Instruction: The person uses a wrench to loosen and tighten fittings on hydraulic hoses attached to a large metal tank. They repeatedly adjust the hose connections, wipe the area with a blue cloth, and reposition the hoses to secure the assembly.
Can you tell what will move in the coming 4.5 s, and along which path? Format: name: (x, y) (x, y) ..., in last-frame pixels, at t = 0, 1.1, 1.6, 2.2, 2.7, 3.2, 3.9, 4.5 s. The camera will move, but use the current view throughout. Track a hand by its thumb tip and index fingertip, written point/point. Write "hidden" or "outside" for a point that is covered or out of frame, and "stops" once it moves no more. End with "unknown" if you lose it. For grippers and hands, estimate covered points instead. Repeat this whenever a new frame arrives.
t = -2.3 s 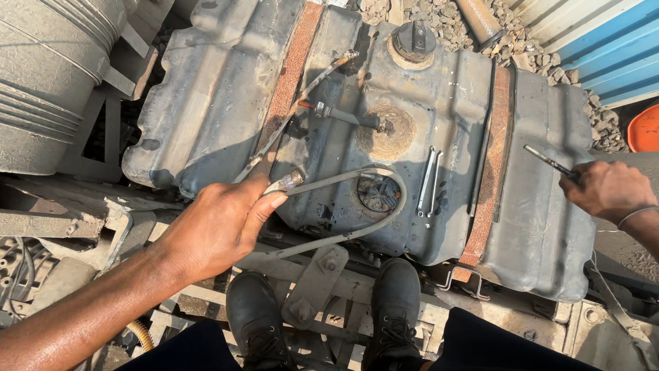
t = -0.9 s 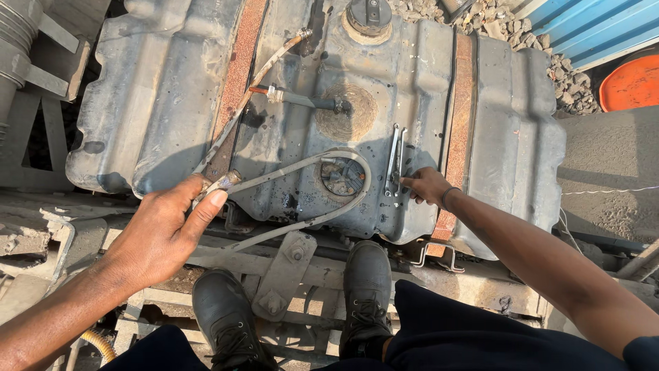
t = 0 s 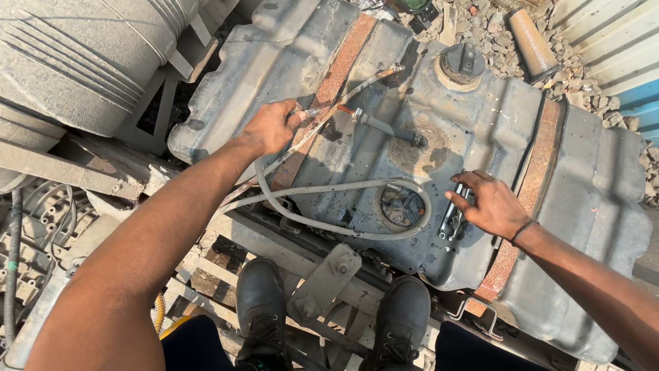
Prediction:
looped grey hose with metal fitting: (345, 232) (347, 236) (354, 240) (352, 235) (353, 233) (355, 237) (351, 244) (353, 247)
short dark hose with clamp and copper tip: (379, 125) (370, 118) (363, 121) (360, 126) (361, 127) (359, 129) (367, 135) (373, 136)
left hand: (303, 114)/(296, 113) (307, 116)/(308, 113) (321, 114)/(323, 114) (324, 116)/(330, 115) (326, 118)/(328, 119) (323, 122)/(327, 122) (329, 124)/(333, 123) (332, 125)/(322, 137)
right hand: (448, 196)/(457, 183) (350, 118)/(346, 115) (349, 122)/(344, 116) (347, 127)/(342, 121) (347, 130)/(342, 123) (346, 130)/(344, 108) (347, 140)/(350, 117) (351, 142)/(361, 128)

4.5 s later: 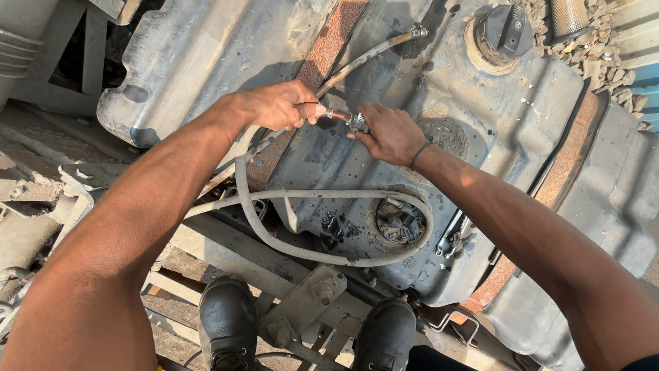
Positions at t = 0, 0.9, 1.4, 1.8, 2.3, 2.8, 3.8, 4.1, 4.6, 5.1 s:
left hand: (322, 115)/(307, 125) (206, 102)/(207, 119) (316, 115)/(309, 81) (342, 101)/(326, 120) (328, 117)/(330, 100) (334, 122)/(333, 114) (339, 128)/(339, 109) (251, 126)/(247, 99) (263, 120)/(239, 99) (265, 127)/(259, 115)
right hand: (347, 137)/(360, 115) (350, 136)/(361, 115) (351, 130)/(367, 113) (350, 137)/(359, 114) (350, 134)/(364, 114) (353, 136)/(366, 117) (357, 136)/(362, 113) (387, 142)/(388, 120) (363, 155)/(376, 107) (351, 131)/(346, 109)

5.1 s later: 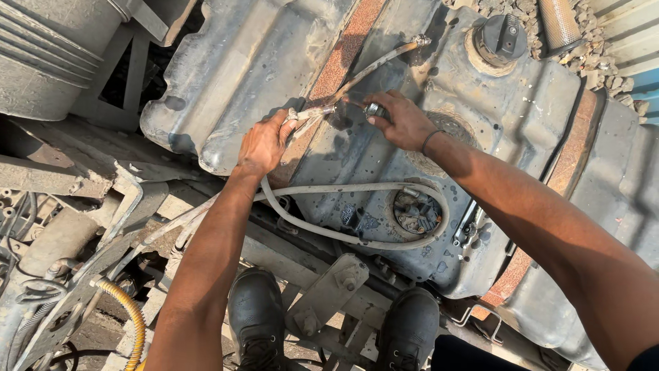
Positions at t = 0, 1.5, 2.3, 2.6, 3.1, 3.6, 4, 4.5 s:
short dark hose with clamp and copper tip: (393, 116) (393, 122) (392, 121) (388, 121) (387, 127) (391, 122) (388, 127) (386, 129)
left hand: (295, 121)/(289, 112) (327, 113)/(334, 103) (331, 112)/(340, 110) (338, 113)/(339, 114) (344, 113)/(342, 117) (334, 113)/(329, 107) (329, 121)/(316, 118) (332, 129)/(323, 129)
right hand: (371, 122)/(366, 102) (368, 128)/(365, 111) (366, 130)/(371, 117) (365, 130)/(368, 115) (365, 130)/(367, 115) (369, 127)/(368, 111) (369, 132)/(367, 115) (367, 139)/(365, 122)

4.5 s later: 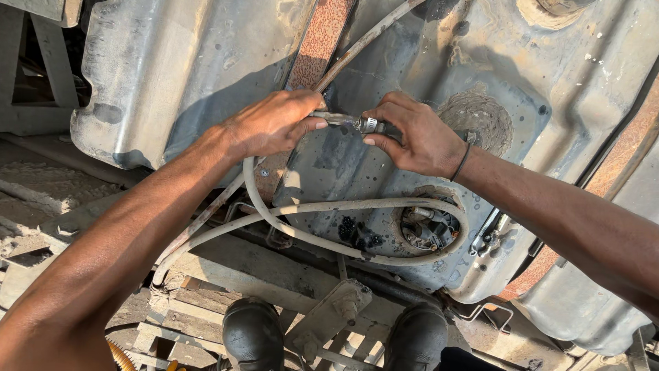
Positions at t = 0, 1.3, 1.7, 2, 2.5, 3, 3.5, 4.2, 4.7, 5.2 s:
short dark hose with clamp and copper tip: (393, 130) (422, 151) stops
left hand: (322, 130)/(310, 128) (196, 162)/(187, 114) (149, 271)/(149, 213) (98, 363)/(93, 305) outside (253, 157)/(252, 116) (328, 101)/(332, 96) (350, 110)/(350, 114) (347, 112)/(349, 110) (354, 110)/(349, 123)
right hand: (366, 147)/(365, 121) (550, 222)/(550, 193) (518, 235)/(514, 210) (502, 216)/(502, 193) (492, 273)/(492, 248) (520, 302)/(524, 277) (432, 358)/(436, 329) outside/(467, 357) outside/(481, 358) outside/(489, 363)

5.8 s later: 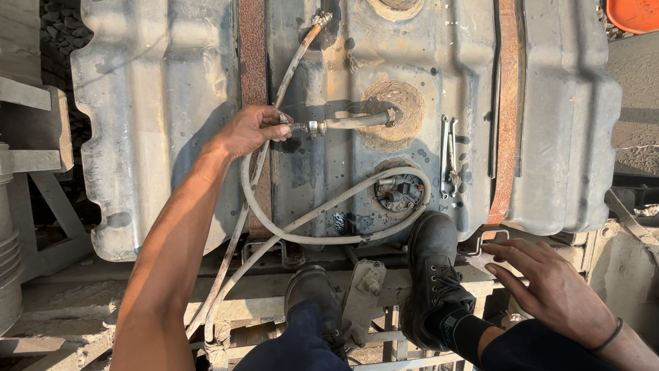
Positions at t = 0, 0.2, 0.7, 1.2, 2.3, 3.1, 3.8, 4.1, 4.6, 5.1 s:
left hand: (285, 131)/(288, 125) (290, 125)/(292, 132) (297, 121)/(298, 137) (293, 131)/(292, 135) (293, 142)/(294, 127) (292, 136)/(299, 117) (300, 134)/(302, 127) (297, 133)/(301, 128) (296, 133)/(297, 126) (292, 126)/(289, 116)
right hand: (488, 275)/(485, 248) (488, 274)/(484, 247) (488, 271)/(486, 246) (487, 269)/(485, 242) (488, 267)/(487, 242) (494, 269)/(490, 245) (486, 267)/(483, 241) (491, 267)/(494, 248) (484, 237)/(481, 222) (447, 147)/(451, 140)

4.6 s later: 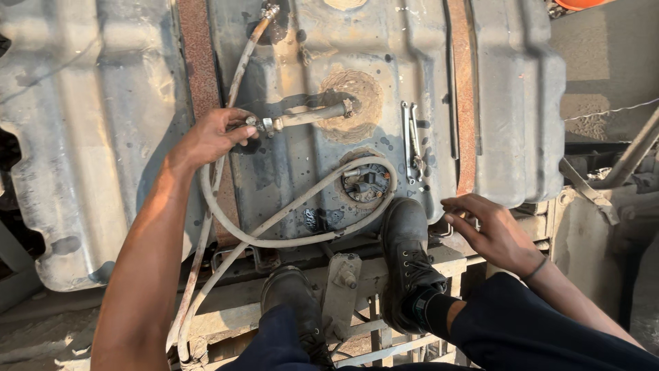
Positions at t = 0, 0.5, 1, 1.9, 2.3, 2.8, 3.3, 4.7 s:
silver ring wrench: (407, 141) (407, 141) (400, 139) (228, 104) (187, 73) (134, 75) (247, 110) (209, 84)
left hand: (255, 132)/(256, 125) (249, 126)/(246, 115) (242, 129)/(239, 121) (251, 122)/(247, 114) (254, 120)/(251, 117) (257, 117)/(251, 110) (258, 113)/(254, 112) (256, 116)/(248, 110)
right hand: (450, 220)/(447, 205) (410, 134)/(413, 127) (397, 114)/(400, 116) (257, 109)/(254, 102) (257, 100)/(251, 102) (239, 95)/(237, 98) (259, 100)/(268, 91) (250, 100)/(250, 77)

